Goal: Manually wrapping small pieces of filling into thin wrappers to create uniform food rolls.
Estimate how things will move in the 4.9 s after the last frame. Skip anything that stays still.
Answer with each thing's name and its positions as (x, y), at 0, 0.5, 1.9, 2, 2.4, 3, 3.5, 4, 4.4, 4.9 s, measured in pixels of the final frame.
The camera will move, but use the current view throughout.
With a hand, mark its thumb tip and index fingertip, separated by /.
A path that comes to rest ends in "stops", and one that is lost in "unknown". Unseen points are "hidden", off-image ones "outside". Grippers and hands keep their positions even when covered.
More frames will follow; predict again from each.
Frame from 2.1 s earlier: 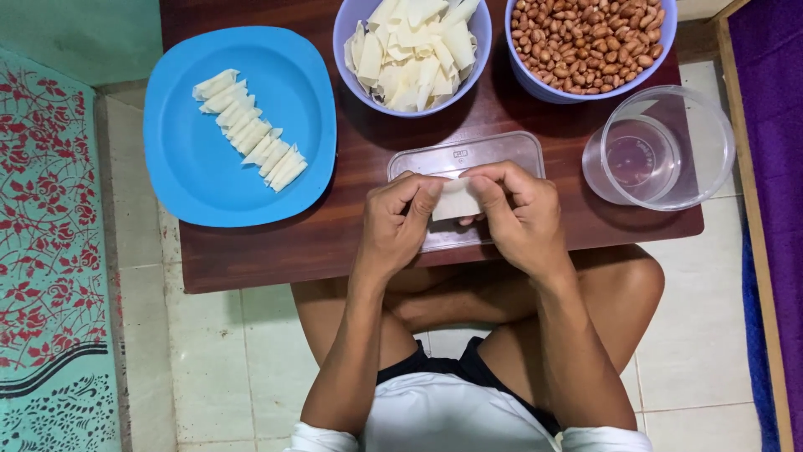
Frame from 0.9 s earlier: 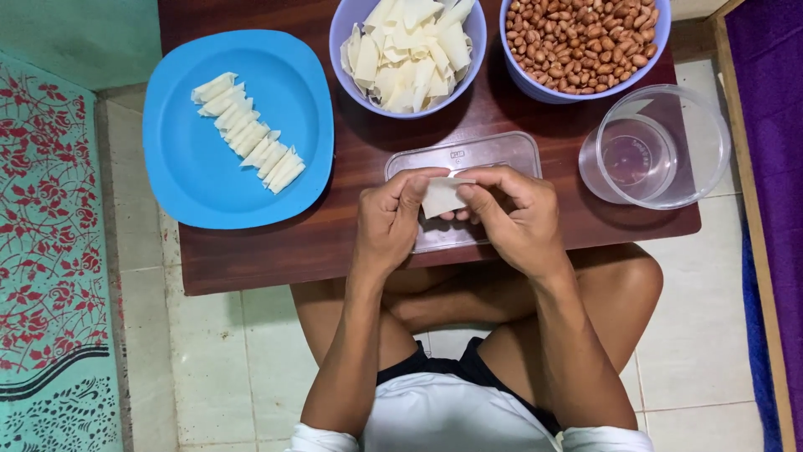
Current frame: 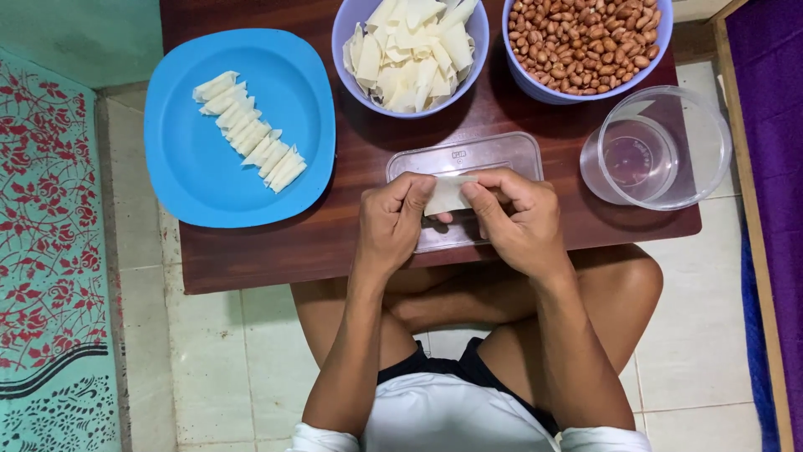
thin white square wrapper: (448, 195) (463, 215) (466, 228) (468, 220) (458, 220) (451, 200) (453, 200) (453, 208) (464, 197) (460, 201)
left hand: (432, 178)/(440, 208) (410, 182)/(447, 174) (457, 209)/(456, 210) (457, 208)/(457, 210) (446, 190)/(455, 201) (433, 177)/(451, 181) (431, 182)/(439, 175) (432, 186)/(429, 160) (425, 187)/(433, 156) (445, 194)/(454, 163)
right hand: (470, 186)/(460, 184) (493, 200)/(474, 214) (461, 198)/(466, 196) (475, 187)/(466, 185) (463, 206)/(464, 186) (465, 200)/(468, 166) (478, 196)/(480, 160) (476, 200)/(480, 158) (481, 190)/(479, 155) (474, 191)/(470, 157)

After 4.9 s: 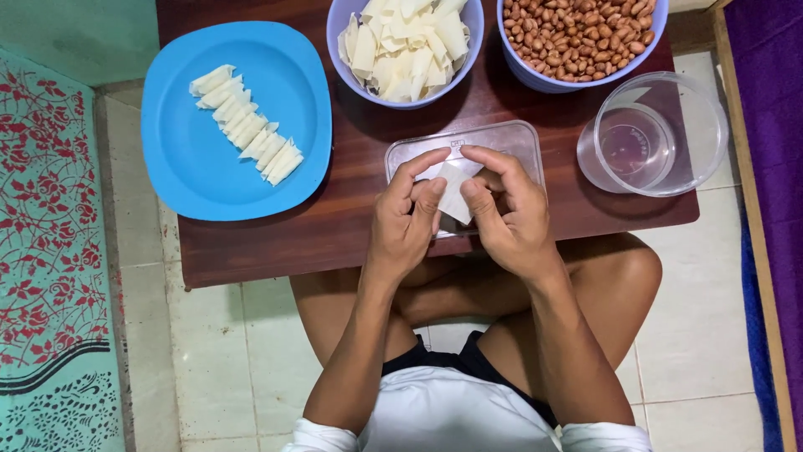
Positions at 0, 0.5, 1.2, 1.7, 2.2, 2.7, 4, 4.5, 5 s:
left hand: (440, 183)/(449, 152) (444, 185)/(440, 138) (418, 176)/(432, 144) (415, 178)/(424, 148) (427, 182)/(439, 157) (437, 207)/(448, 188) (532, 53)/(540, 9) (534, 46)/(526, 6) (521, 42)/(524, 8)
right hand: (470, 179)/(465, 145) (466, 187)/(462, 152) (492, 171)/(482, 147) (479, 180)/(475, 171) (468, 194)/(465, 187) (474, 206)/(472, 196) (584, 26)/outside (526, 43)/outside (526, 56)/outside

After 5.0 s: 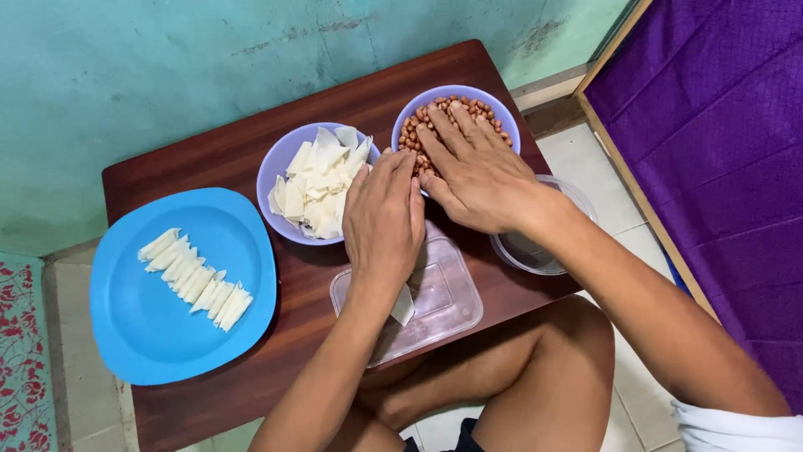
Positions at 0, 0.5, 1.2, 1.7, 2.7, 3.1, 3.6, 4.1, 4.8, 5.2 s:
thin white square wrapper: (401, 305) (401, 305) (401, 305) (401, 305) (401, 305) (401, 305) (395, 294) (390, 296) (388, 292) (384, 292)
left hand: (416, 180)/(412, 155) (418, 183)/(414, 157) (422, 181)/(416, 161) (423, 182)/(417, 161) (410, 181)/(413, 150) (379, 286)/(388, 271) (403, 324)/(402, 311) (398, 315)/(397, 314) (389, 315)/(395, 308) (389, 317)/(395, 305)
right hand: (425, 184)/(422, 134) (490, 139)/(460, 101) (455, 178)/(449, 168) (450, 176)/(468, 172) (441, 188)/(446, 179) (417, 309)/(423, 304) (415, 316)/(417, 311) (409, 315)/(408, 311) stops

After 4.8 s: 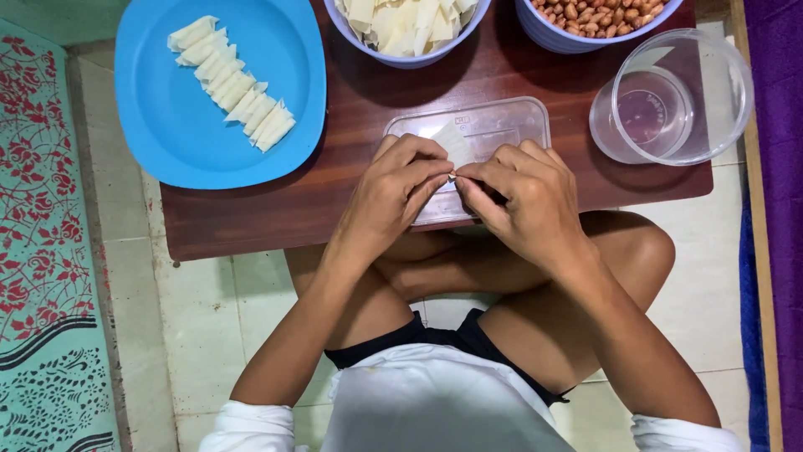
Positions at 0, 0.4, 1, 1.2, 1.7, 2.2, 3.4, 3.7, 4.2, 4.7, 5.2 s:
left hand: (448, 174)/(456, 168) (448, 175)/(459, 163) (449, 174)/(458, 139) (444, 170)/(457, 143) (446, 171)/(449, 168) (447, 170)/(445, 169) (451, 177)/(447, 172) (452, 179)/(447, 170) (447, 176)/(445, 170) (450, 172)/(449, 166) (448, 170)/(449, 163)
right hand: (464, 180)/(462, 175) (463, 179)/(462, 176) (463, 180)/(461, 176) (464, 174)/(463, 173) (464, 172)/(466, 169) (465, 175)/(464, 169) (458, 174)/(465, 170) (456, 169)/(472, 169) stops

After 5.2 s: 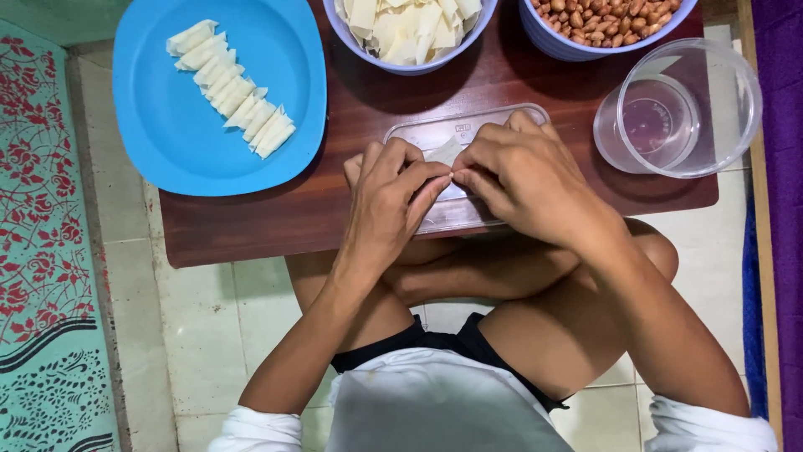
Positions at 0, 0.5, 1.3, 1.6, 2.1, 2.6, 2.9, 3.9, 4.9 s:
thin white square wrapper: (445, 157) (448, 155) (444, 156) (448, 159) (449, 158) (445, 152) (455, 158) (456, 200) (446, 164)
left hand: (448, 177)/(449, 170) (446, 175)/(448, 167) (446, 172)/(432, 128) (463, 171)/(451, 160) (462, 169)/(442, 157) (458, 162)/(443, 155) (464, 165)/(452, 157) (482, 213)/(454, 147) (457, 170)/(443, 160)
right hand: (455, 174)/(464, 176) (457, 169)/(474, 174) (458, 159)/(467, 155) (467, 157)/(465, 156) (468, 162)/(452, 166) (465, 163)/(442, 151) (469, 162)/(463, 155) (464, 197)/(438, 197) (459, 181)/(451, 167)

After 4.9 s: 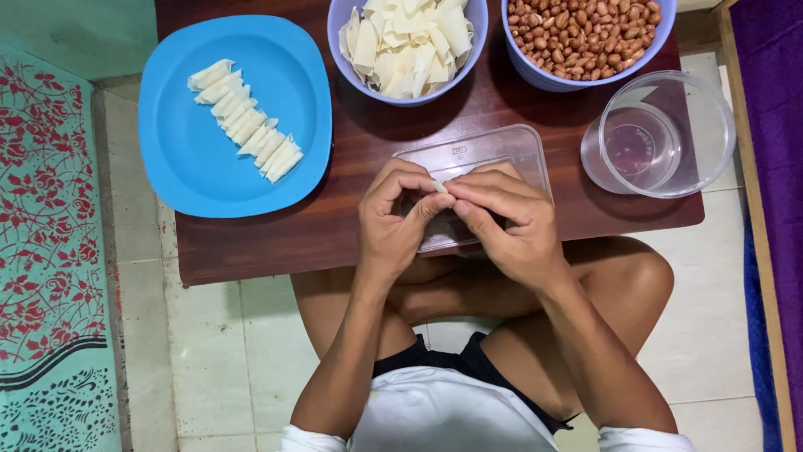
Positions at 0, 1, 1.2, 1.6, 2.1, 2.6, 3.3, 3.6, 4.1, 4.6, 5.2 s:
thin white square wrapper: (442, 188) (442, 208) (438, 204) (491, 176) (497, 172) (453, 192) (438, 196) (433, 203) (433, 199) (439, 200) (430, 202)
left hand: (452, 194)/(440, 185) (451, 204)/(448, 191) (460, 206)/(454, 192) (487, 196)/(487, 175) (491, 189)/(489, 186) (458, 179)/(460, 169) (447, 200)/(448, 187) (443, 205)/(444, 197) (436, 203)/(437, 196) (435, 205)/(436, 197) (442, 205)/(443, 183)
right hand: (454, 204)/(446, 191) (449, 213)/(445, 208) (447, 210)/(444, 205) (492, 179)/(485, 179) (497, 177)/(489, 175) (461, 186)/(455, 182) (450, 200)/(449, 192) (448, 206)/(446, 198) (453, 202)/(453, 193) (467, 194)/(469, 184) (448, 203)/(450, 193)

